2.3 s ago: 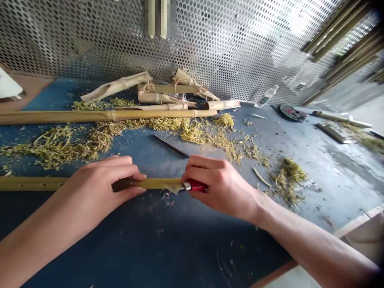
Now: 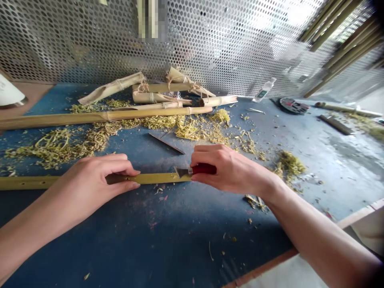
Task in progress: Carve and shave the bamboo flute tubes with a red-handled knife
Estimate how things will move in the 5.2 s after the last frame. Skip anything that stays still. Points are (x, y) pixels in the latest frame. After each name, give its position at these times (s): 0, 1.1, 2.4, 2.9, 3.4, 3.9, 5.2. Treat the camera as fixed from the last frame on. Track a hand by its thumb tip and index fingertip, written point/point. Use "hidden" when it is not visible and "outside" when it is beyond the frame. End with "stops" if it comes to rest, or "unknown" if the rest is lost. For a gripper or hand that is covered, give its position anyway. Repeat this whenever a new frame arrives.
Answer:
red-handled knife: (200, 170) (197, 169) (197, 168) (197, 171) (198, 172) (201, 170) (181, 177)
green bamboo flute tube with holes: (57, 182) (55, 182) (49, 185) (51, 183) (49, 184) (49, 184) (45, 186)
right hand: (190, 177)/(196, 177) (188, 177)/(197, 177) (187, 178)/(197, 178) (187, 178)/(195, 178) (188, 179)/(197, 179) (187, 179)/(196, 179) (167, 185)/(174, 184)

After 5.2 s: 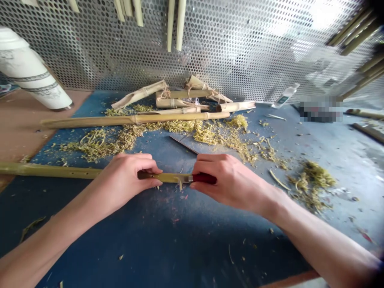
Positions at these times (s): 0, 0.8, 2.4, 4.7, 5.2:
red-handled knife: (201, 178) (211, 164) (206, 178) (201, 173) hidden
green bamboo flute tube with holes: (94, 174) (91, 174) (101, 173) (94, 177) (90, 178)
left hand: (162, 178)/(155, 180) (157, 181)/(160, 177) (161, 175)/(164, 177) (167, 182)/(164, 181) (164, 182)/(161, 182)
right hand: (188, 183)/(194, 183) (200, 169)/(205, 170) (211, 181)/(221, 193) (200, 179)/(201, 175) unknown

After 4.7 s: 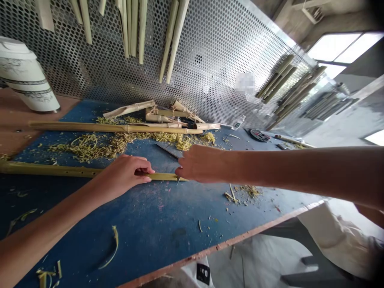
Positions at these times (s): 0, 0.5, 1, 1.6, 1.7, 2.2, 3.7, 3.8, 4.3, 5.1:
red-handled knife: (182, 171) hidden hidden (190, 169) (190, 172) (190, 164) hidden (186, 173) (191, 179) (192, 177)
green bamboo flute tube with holes: (95, 173) (92, 173) (94, 173) (105, 167) (106, 165) (107, 166) (98, 173) stops

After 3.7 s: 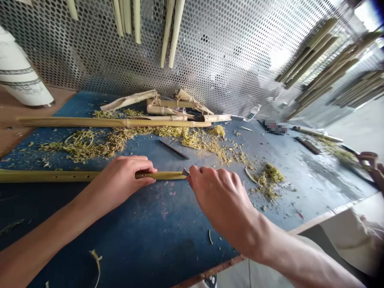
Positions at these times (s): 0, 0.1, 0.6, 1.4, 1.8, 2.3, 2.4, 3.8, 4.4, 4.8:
red-handled knife: hidden (193, 175) (199, 181) (200, 179) (202, 180) (200, 180) (206, 180) (200, 176) (204, 175) (206, 169)

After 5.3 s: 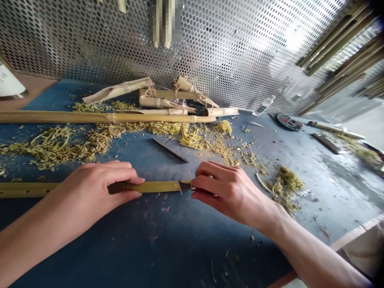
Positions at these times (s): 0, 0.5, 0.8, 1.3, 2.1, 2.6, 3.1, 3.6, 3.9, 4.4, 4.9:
red-handled knife: (197, 188) (201, 182) (206, 180) (242, 164) (217, 207) (206, 209) (218, 205) (202, 208) (201, 201) (230, 168) (219, 217)
right hand: (191, 194)/(193, 193) (197, 178)/(197, 184) (204, 182)/(209, 186) (230, 187)/(212, 157) (188, 204)/(190, 201) (186, 210)/(189, 204) (190, 203)/(192, 199) (188, 209)/(185, 198) (186, 206)/(184, 197) (202, 182)/(202, 164) (199, 217)/(189, 211)

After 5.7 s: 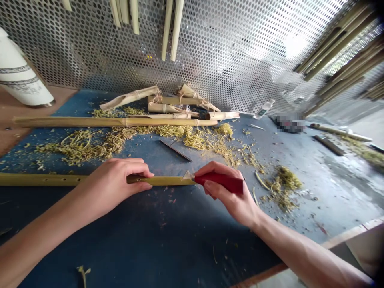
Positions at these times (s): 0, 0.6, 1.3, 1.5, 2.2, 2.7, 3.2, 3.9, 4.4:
red-handled knife: (216, 182) (216, 182) (214, 171) (218, 178) (211, 181) (208, 176) (207, 171) (204, 166) (203, 167)
right hand: (200, 183)/(196, 183) (195, 185)/(193, 183) (213, 167)/(205, 172) (215, 177)/(207, 179) (209, 181)/(208, 187) (209, 173)/(204, 179) (207, 164)/(207, 170) (203, 155)/(208, 164) (201, 155)/(209, 166)

